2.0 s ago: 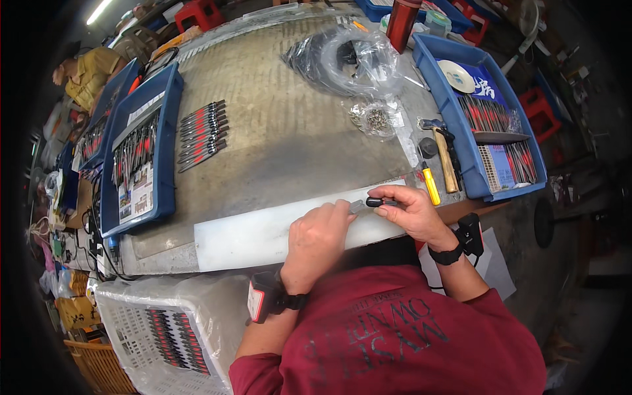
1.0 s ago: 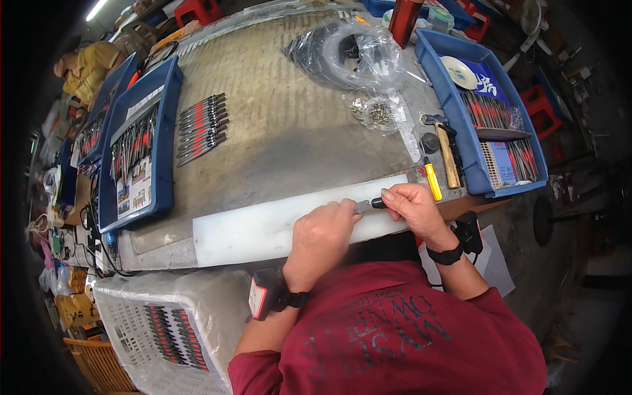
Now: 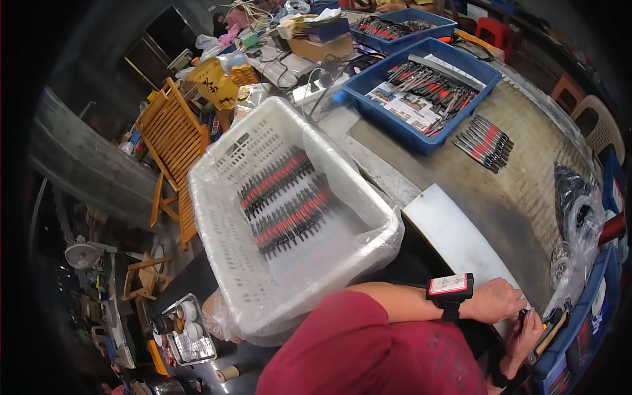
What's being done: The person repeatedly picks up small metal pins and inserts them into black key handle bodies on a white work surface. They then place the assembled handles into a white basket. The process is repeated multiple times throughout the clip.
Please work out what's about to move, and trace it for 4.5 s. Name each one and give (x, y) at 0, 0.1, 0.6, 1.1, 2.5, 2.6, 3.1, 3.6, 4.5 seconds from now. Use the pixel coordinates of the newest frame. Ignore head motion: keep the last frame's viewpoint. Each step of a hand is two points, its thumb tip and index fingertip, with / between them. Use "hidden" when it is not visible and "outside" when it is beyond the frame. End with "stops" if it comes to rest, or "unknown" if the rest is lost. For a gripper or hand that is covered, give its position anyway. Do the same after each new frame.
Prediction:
black plastic handle piece: (522, 314) (523, 314) (524, 314) (523, 315) (518, 316) (513, 315) stops
right hand: (530, 311)/(522, 319) (530, 311)/(521, 318) (532, 311)/(521, 318) (530, 313)/(522, 314) (513, 322)/(522, 310) (509, 321)/(519, 311) (508, 318)/(516, 310) (509, 321)/(516, 316) (511, 324)/(516, 316)

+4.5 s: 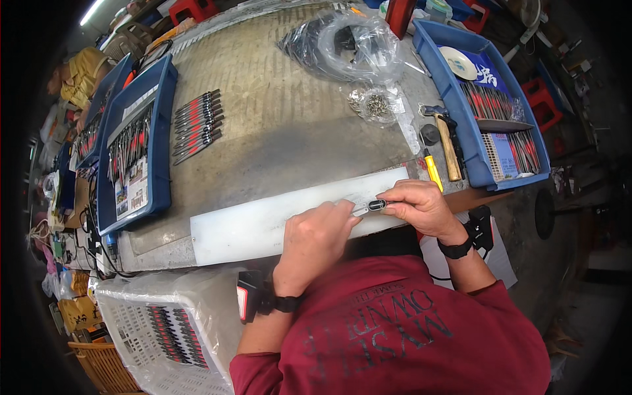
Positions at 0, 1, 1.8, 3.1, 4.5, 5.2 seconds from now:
black plastic handle piece: (377, 204) (372, 214) (370, 215) (377, 205) (393, 175) (391, 174)
left hand: (353, 220)/(349, 207) (361, 223)/(352, 220) (361, 223)/(357, 214) (354, 219)/(347, 214) (367, 205)/(353, 204) (372, 206)/(357, 204)
right hand: (386, 210)/(381, 199) (380, 218)/(376, 207) (376, 218)/(376, 207) (384, 212)/(382, 199) (400, 180)/(396, 172) (398, 179)/(394, 172)

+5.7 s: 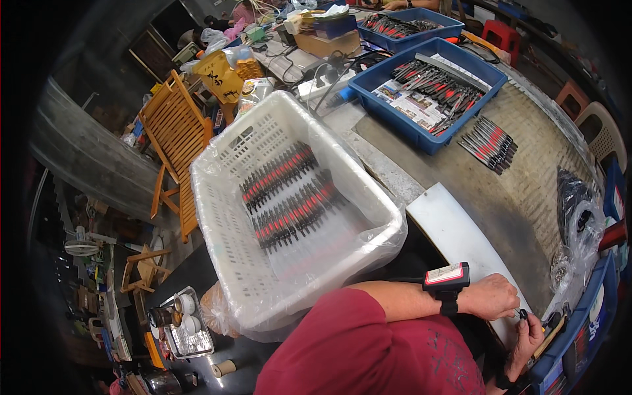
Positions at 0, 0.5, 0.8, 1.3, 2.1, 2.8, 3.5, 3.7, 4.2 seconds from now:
black plastic handle piece: (522, 314) (523, 315) (522, 314) (520, 313) (507, 317) stops
left hand: (507, 316)/(503, 307) (506, 317)/(503, 307) (506, 317)/(502, 307) (505, 318)/(503, 307) (499, 317)/(502, 309) (497, 315)/(503, 308) stops
right hand: (520, 323)/(524, 316) (521, 322)/(524, 315) (520, 321)/(523, 314) (520, 319)/(522, 314) (508, 325)/(512, 317) (505, 326)/(511, 318) (504, 326)/(510, 319) stops

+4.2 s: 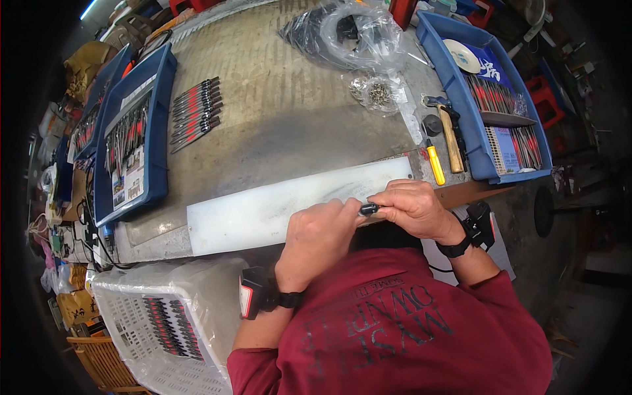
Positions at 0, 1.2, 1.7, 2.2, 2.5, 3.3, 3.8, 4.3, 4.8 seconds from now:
flat gray metal blade: (357, 211) hidden (346, 194) (343, 183) (342, 184) (343, 185) (343, 185) hidden hidden
black plastic handle piece: (369, 209) (364, 203) (360, 189) (354, 180) (354, 180) (355, 181) (355, 180) (351, 182) (351, 183)
left hand: (355, 219)/(354, 207) (356, 209)/(344, 209) (347, 201)/(339, 195) (340, 192)/(334, 189) (341, 194)/(335, 184) (343, 194)/(337, 185) (343, 194)/(335, 190) stops
right hand: (375, 213)/(373, 201) (369, 208)/(366, 192) (383, 186)/(376, 167) (401, 110)/(400, 104) (392, 103)/(390, 100) (392, 103)/(394, 105) (390, 103)/(391, 104) (357, 176)/(358, 173) (361, 178)/(360, 174)

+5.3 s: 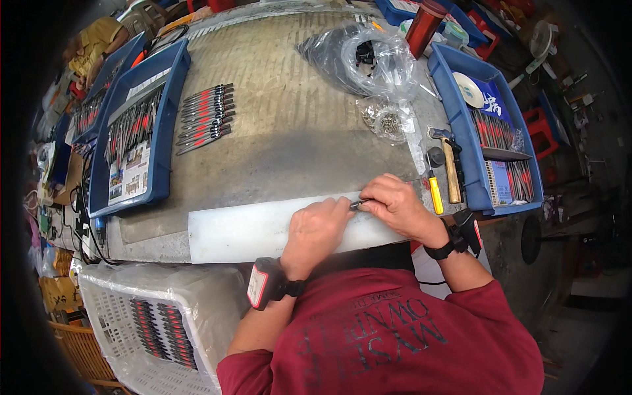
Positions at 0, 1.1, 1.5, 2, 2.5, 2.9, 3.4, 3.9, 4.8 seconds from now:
small metal pin: hidden hidden hidden hidden (376, 193) (364, 200) (363, 201) hidden hidden
right hand: (365, 207)/(365, 199) (399, 131)/(400, 129) (401, 129)/(402, 130) (402, 130)/(404, 129) (378, 191)/(380, 190) (369, 204)/(371, 200) (367, 204)/(371, 201) (362, 204)/(371, 197) (361, 205)/(354, 201)

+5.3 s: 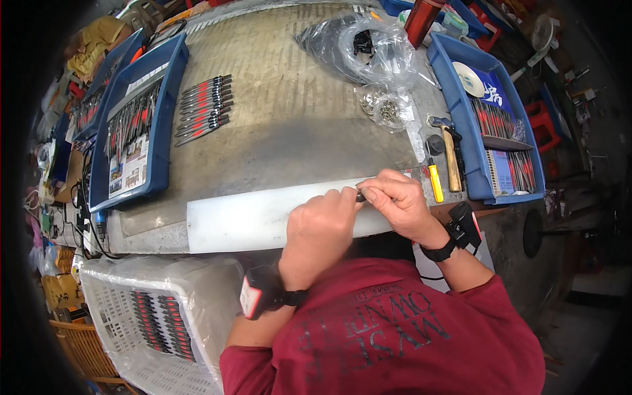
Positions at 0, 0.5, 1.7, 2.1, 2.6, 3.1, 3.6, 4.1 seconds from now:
black plastic handle piece: (360, 197) (361, 194) (365, 195) (369, 207) stops
left hand: (355, 205)/(343, 207) (357, 206)/(344, 206) (354, 205)/(348, 193) (360, 201)/(346, 213) stops
right hand: (367, 192)/(362, 189) (367, 187)/(362, 188) (369, 197)/(360, 189) (371, 213)/(365, 201) stops

